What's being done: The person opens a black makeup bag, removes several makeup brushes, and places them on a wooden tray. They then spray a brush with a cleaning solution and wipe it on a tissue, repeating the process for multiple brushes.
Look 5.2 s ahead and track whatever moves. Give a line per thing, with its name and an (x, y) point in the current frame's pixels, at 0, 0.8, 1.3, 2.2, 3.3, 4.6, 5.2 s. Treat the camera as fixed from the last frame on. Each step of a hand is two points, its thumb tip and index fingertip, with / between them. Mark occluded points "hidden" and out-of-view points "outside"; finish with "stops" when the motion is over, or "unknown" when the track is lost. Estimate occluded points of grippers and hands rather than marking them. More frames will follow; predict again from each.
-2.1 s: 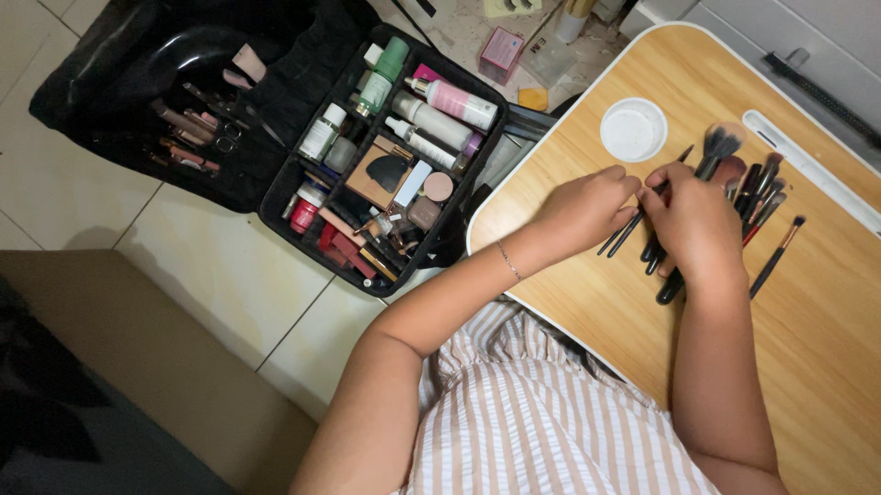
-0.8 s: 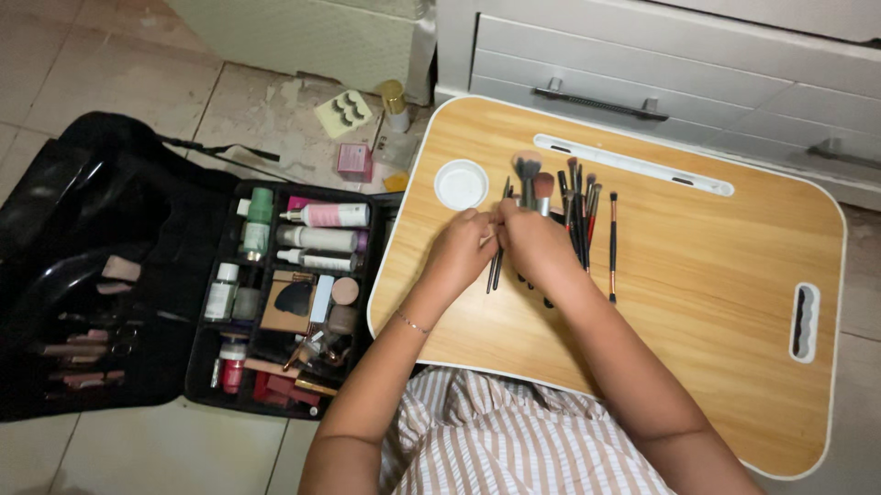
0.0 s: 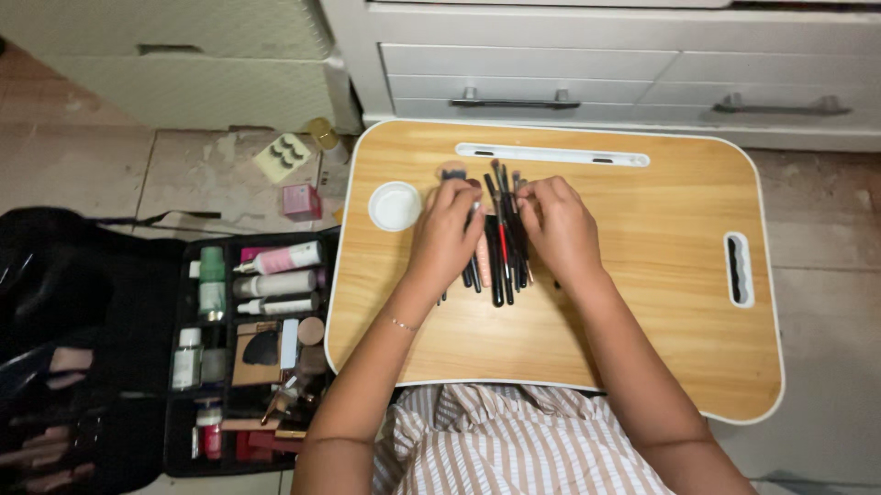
bunch of black makeup brushes: (489, 241) (471, 234) stops
pink-handled blush brush: (482, 247) (459, 236) stops
blue facial tissue pack: hidden outside outside (836, 462) (833, 459) (849, 466) (851, 464)
left hand: (484, 211)/(479, 197) (720, 257)/(746, 238) (824, 368)/(851, 353) (827, 371)/(844, 361) (824, 373)/(841, 366) (812, 368)/(831, 361) (811, 361)/(830, 354)
right hand: (524, 202)/(525, 196) (740, 260)/(751, 252) outside (824, 425)/(856, 443) outside outside outside

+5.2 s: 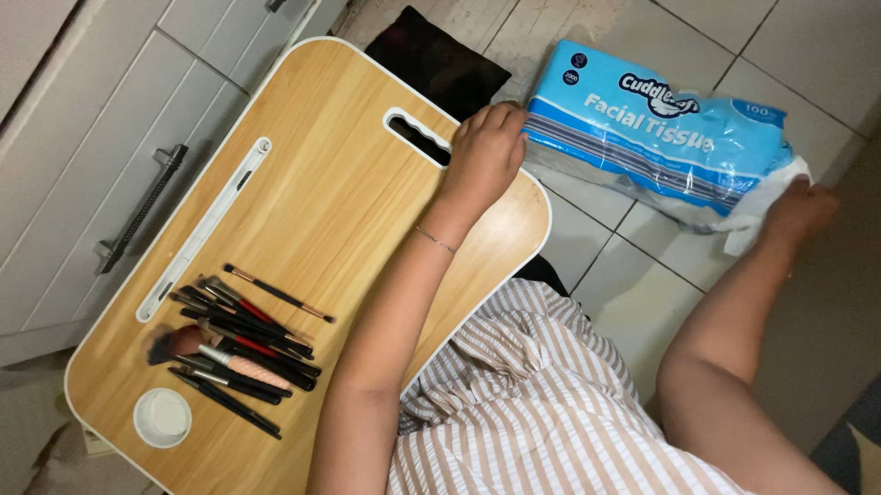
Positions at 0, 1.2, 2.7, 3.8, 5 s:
white tissue: (765, 201) (822, 148) (352, 177) (369, 172) (369, 172)
left hand: (522, 136)/(526, 117) (505, 121)/(504, 102) (238, 269)/(209, 244) outside outside
right hand: (808, 174)/(807, 183) outside/(873, 80) (305, 204)/(286, 178) outside outside

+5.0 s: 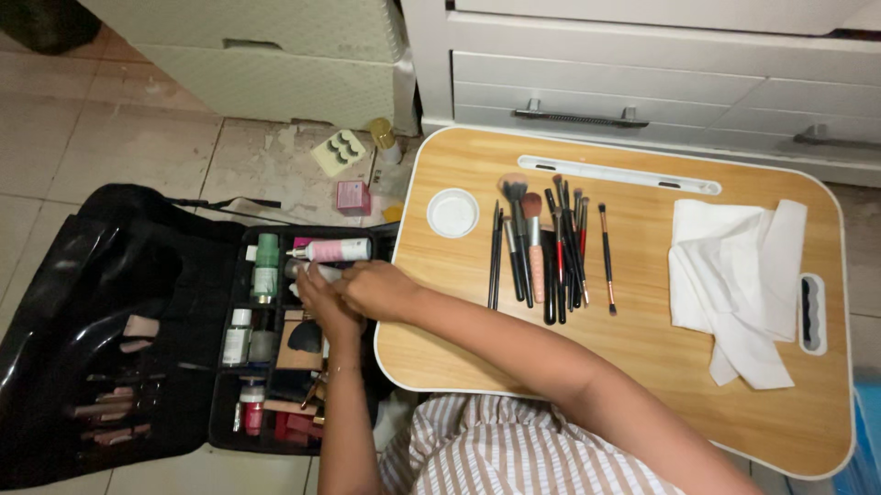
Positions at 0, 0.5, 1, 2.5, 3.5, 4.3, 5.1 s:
pink-handled blush brush: (535, 247) (535, 247) (535, 247) (535, 247) (535, 247) (535, 247) (536, 267)
white tissue: (736, 285) (736, 285) (736, 285) (709, 259) (706, 276) stops
spray bottle with black label: (319, 286) (346, 242) (708, 217) (790, 308) (736, 274) stops
left hand: (344, 274)/(311, 259) (382, 263)/(332, 244) (667, 286)/(676, 233) (686, 303)/(719, 266) (622, 275)/(626, 268) (543, 195)/(527, 186) (552, 212)/(538, 216)
right hand: (349, 300)/(343, 292) (389, 239)/(377, 210) (688, 222)/(690, 194) (763, 310)/(769, 282) (714, 264)/(712, 244) stops

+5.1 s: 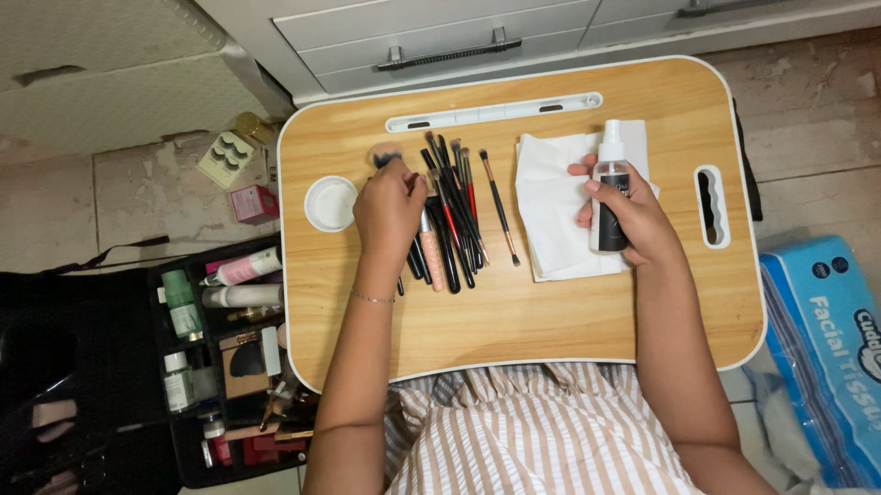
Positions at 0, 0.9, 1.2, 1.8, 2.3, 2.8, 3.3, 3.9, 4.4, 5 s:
pink-handled blush brush: (428, 237) (552, 241) (558, 238) (555, 222) (555, 218) (555, 220) (553, 222) (548, 240) stops
spray bottle with black label: (610, 188) (648, 201) (653, 216) (606, 206) (596, 202) (591, 200) (600, 190) (598, 195) (596, 204) (597, 204)
left hand: (421, 177)/(409, 185) (574, 186)/(560, 193) (580, 203)/(564, 181) (564, 248)/(565, 204) (564, 246)/(567, 204) (567, 248)/(570, 205) (565, 248)/(567, 205) (559, 246)/(552, 206) (547, 236)/(549, 204) (556, 248)/(549, 209)
right hand: (592, 185)/(588, 165) (666, 183)/(634, 171) (670, 198)/(640, 169) (590, 218)/(590, 171) (584, 213)/(573, 171) (576, 214)/(568, 176) (586, 207)/(579, 163) (586, 208)/(576, 167) (583, 218)/(573, 180) (587, 217)/(576, 181)

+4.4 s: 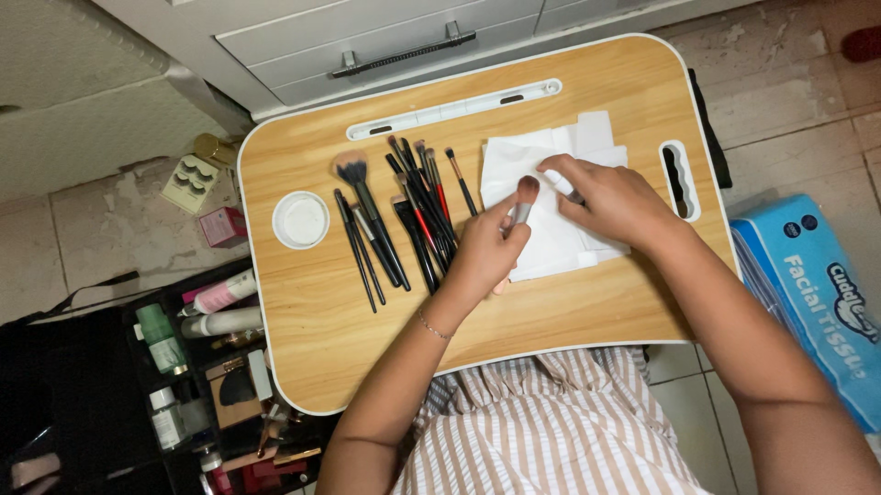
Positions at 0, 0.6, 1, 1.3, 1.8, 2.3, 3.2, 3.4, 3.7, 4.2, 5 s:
pink-handled blush brush: (516, 230) (520, 229) (526, 233) (526, 232) (526, 233) (529, 237) (512, 233) (545, 229) (581, 163) (539, 196) (532, 176)
spray bottle with black label: (567, 187) (569, 187) (570, 187) (597, 151) (677, 83) (674, 91) stops
left hand: (523, 225)/(521, 191) (532, 236)/(522, 197) (540, 243)/(537, 199) (538, 240)/(532, 198) (538, 236)/(528, 193) (542, 235)/(525, 202) (503, 186)/(479, 137) (499, 187)/(469, 129) (501, 183)/(491, 160) (527, 213)/(515, 161) (533, 224)/(515, 164)
right hand: (557, 203)/(543, 165) (560, 201)/(546, 166) (564, 203)/(549, 166) (585, 173)/(589, 121) (659, 82)/(696, 48) (674, 127)/(737, 90) (532, 236)/(512, 219) (548, 228)/(537, 210) (541, 183)/(545, 165) (537, 195)/(527, 185) (532, 183)/(539, 176)

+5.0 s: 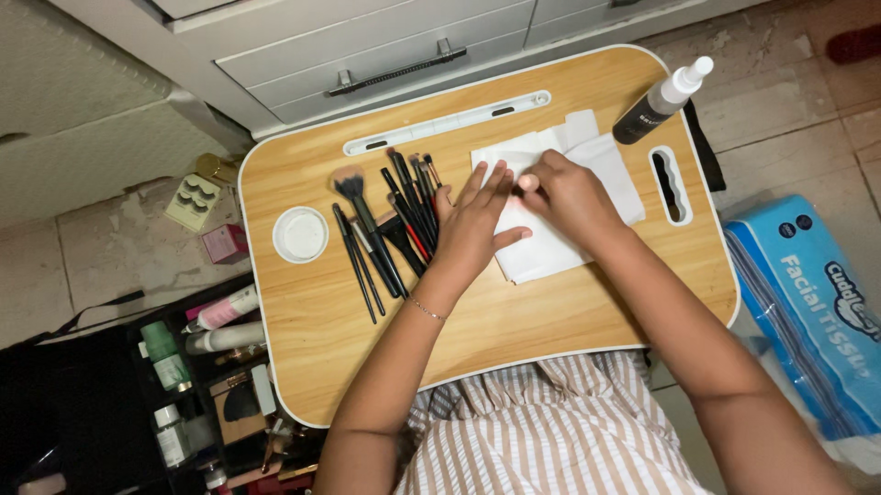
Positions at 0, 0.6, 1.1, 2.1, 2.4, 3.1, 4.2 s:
left hand: (529, 233)/(509, 176) (530, 234)/(509, 176) (530, 233)/(508, 171) (527, 235)/(494, 155) stops
right hand: (526, 194)/(532, 187) (522, 201)/(522, 189) (519, 196)/(520, 195) (513, 200)/(514, 196) (526, 198)/(522, 188) (511, 200)/(510, 189) (519, 211)/(518, 194)

